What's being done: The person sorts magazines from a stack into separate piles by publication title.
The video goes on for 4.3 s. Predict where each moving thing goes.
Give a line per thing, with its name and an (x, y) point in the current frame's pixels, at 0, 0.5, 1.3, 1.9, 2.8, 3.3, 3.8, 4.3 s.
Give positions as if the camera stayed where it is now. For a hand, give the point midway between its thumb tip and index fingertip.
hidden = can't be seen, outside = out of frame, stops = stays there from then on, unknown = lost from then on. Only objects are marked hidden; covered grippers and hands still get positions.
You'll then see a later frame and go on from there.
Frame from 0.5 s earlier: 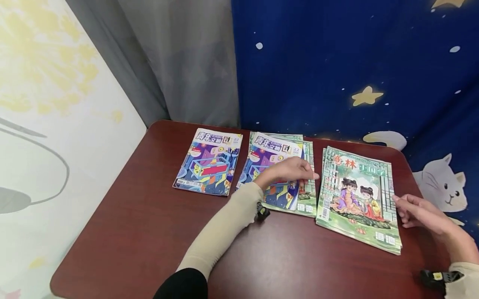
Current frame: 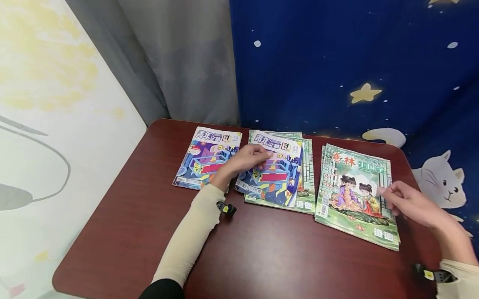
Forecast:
purple illustrated magazine: (271, 169) (271, 169) (271, 169) (277, 168) (281, 168) (279, 163) (272, 161) (253, 153)
left hand: (266, 157) (237, 152) (238, 161) (240, 163) (248, 164) (250, 158) (241, 158) (225, 152)
right hand: (380, 195) (334, 188) (297, 177) (291, 175) (294, 176) (293, 176) (289, 171) (277, 161)

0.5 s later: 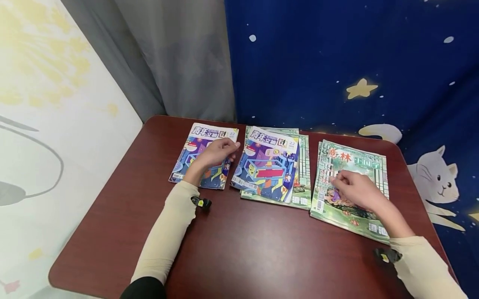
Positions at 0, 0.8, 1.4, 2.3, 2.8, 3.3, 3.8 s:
purple illustrated magazine: (267, 164) (267, 164) (269, 164) (272, 163) (272, 158) (266, 156) (248, 149)
left hand: (233, 148) (234, 157) (236, 159) (244, 160) (246, 155) (237, 154) (221, 149)
right hand: (330, 184) (293, 174) (287, 171) (290, 172) (289, 172) (285, 168) (273, 157)

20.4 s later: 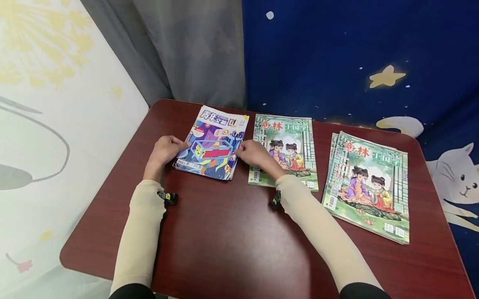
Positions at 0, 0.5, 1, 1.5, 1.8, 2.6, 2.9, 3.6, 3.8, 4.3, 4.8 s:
left hand: (181, 146) (180, 147) (180, 147) (179, 143) (190, 134) (252, 163) (253, 158) (252, 156) (251, 157) (255, 154) (255, 138)
right hand: (234, 154) (234, 155) (248, 154) (291, 153) (307, 154) (304, 164) stops

